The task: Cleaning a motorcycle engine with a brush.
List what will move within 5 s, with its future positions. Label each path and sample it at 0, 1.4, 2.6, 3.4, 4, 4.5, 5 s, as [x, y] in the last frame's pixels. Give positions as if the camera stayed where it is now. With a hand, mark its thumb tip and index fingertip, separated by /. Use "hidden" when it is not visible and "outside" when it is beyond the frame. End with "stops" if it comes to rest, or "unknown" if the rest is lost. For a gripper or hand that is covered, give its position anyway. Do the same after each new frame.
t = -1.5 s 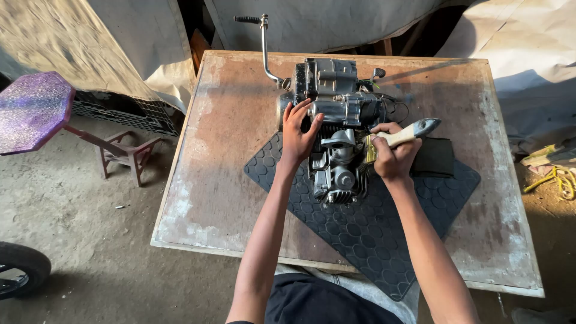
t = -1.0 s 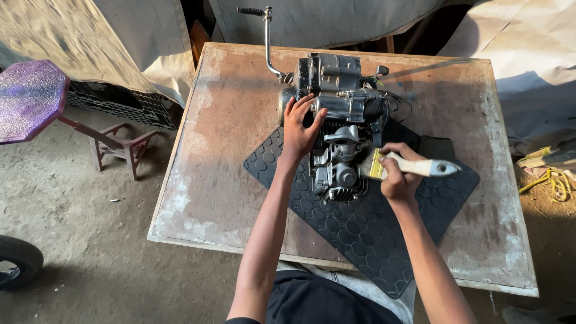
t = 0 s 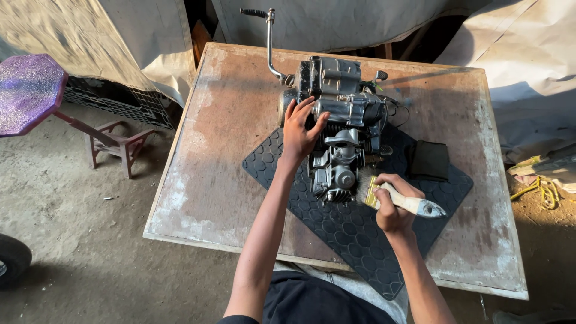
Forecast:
paintbrush with pale wooden handle: [396, 198] [378, 181] [409, 191] [357, 178] [361, 174] [362, 203] [412, 210]
right hand: [376, 186]/[372, 184] [366, 169]/[364, 157] [385, 189]/[377, 180] [341, 176]/[339, 173] [341, 171]/[340, 168] [341, 197]/[332, 185] [390, 196]/[387, 185]

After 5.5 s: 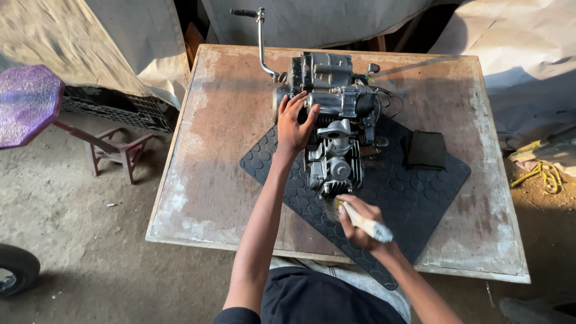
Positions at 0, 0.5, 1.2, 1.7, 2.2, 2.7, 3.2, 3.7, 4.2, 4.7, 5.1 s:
paintbrush with pale wooden handle: [356, 219] [388, 209] [365, 219] [357, 231] [359, 231] [356, 234] [350, 235] [357, 228] [376, 216] [346, 237] [392, 199]
right hand: [339, 207]/[333, 200] [370, 187]/[367, 181] [349, 210]/[345, 200] [346, 216]/[344, 203] [345, 219]/[342, 206] [340, 219]/[343, 211] [339, 228]/[333, 212] [344, 215]/[340, 206] [358, 205]/[359, 194] [337, 226]/[331, 215] [370, 184]/[374, 176]

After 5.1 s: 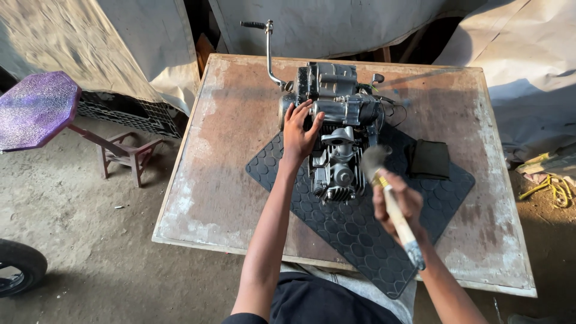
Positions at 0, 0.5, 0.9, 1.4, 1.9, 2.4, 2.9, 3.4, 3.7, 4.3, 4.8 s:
paintbrush with pale wooden handle: [392, 205] [360, 236] [402, 200] [354, 240] [375, 211] [362, 240] [365, 234] [353, 242] [368, 232] [357, 242] [357, 241]
left hand: [325, 114]/[316, 108] [323, 115]/[315, 109] [322, 116]/[313, 110] [321, 116]/[313, 108] [321, 115]/[314, 108] [323, 115]/[315, 107] [325, 114]/[316, 108] [324, 113]/[316, 108] [305, 110]/[314, 109] stops
right hand: [371, 190]/[375, 182] [342, 229]/[340, 215] [378, 187]/[386, 172] [342, 227]/[341, 213] [363, 204]/[363, 185] [352, 227]/[357, 208] [352, 221]/[351, 208] [341, 227]/[338, 216] [352, 216]/[353, 202] [342, 227]/[343, 217] [341, 225]/[346, 216]

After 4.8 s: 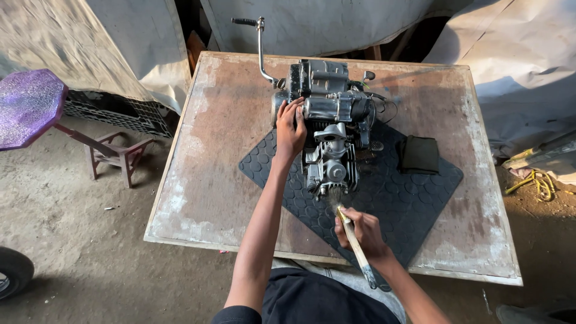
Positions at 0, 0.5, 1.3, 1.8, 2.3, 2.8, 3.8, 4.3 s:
paintbrush with pale wooden handle: [351, 236] [344, 234] [348, 234] [354, 233] [361, 220] [339, 237] [359, 219] [344, 237]
left hand: [300, 107]/[307, 104] [300, 108]/[306, 103] [298, 108]/[306, 105] [299, 109]/[307, 105] [299, 109]/[306, 105] [299, 109]/[306, 105] [294, 115]/[305, 100] [294, 117]/[306, 111]
right hand: [335, 220]/[340, 211] [328, 220]/[333, 212] [335, 222]/[338, 214] [339, 217]/[345, 209] [346, 204]/[343, 187] [329, 221]/[325, 210] [342, 204]/[344, 190] [330, 220]/[330, 210]

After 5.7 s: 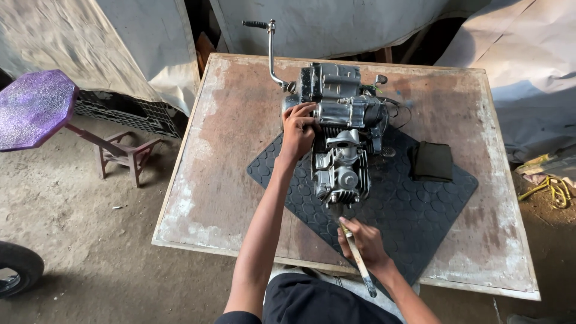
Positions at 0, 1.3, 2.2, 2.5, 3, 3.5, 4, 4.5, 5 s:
paintbrush with pale wooden handle: [352, 245] [395, 214] [285, 148] [290, 126] [289, 133] [287, 136] [285, 145] [285, 138] [289, 128]
left hand: [309, 123]/[320, 132] [345, 188]/[338, 151] [300, 150]/[287, 142] [306, 129]/[283, 123] [307, 131]/[297, 122] [304, 137]/[300, 131] [300, 140]/[296, 135] [298, 134]/[295, 129] [306, 125]/[300, 123]
right hand: [339, 230]/[341, 221] [375, 202]/[361, 195] [336, 122]/[333, 137] [348, 123]/[332, 142] [348, 122]/[334, 137] [364, 126]/[343, 130] [363, 111]/[344, 117] stops

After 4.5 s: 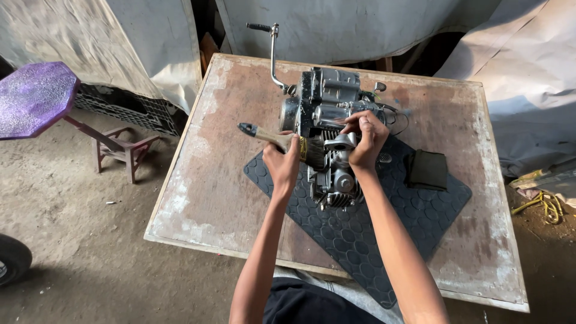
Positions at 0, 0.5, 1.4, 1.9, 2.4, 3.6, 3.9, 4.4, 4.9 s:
paintbrush with pale wooden handle: [284, 141] [288, 132] [289, 124] [287, 124] [289, 121] [291, 115] stops
left hand: [297, 138]/[295, 133] [305, 130]/[300, 128] [315, 135]/[305, 124] [308, 133]/[300, 121] [308, 131]/[298, 120] [311, 120]/[297, 124] [311, 122]/[301, 119] [312, 124]/[301, 118] [310, 129]/[300, 122]

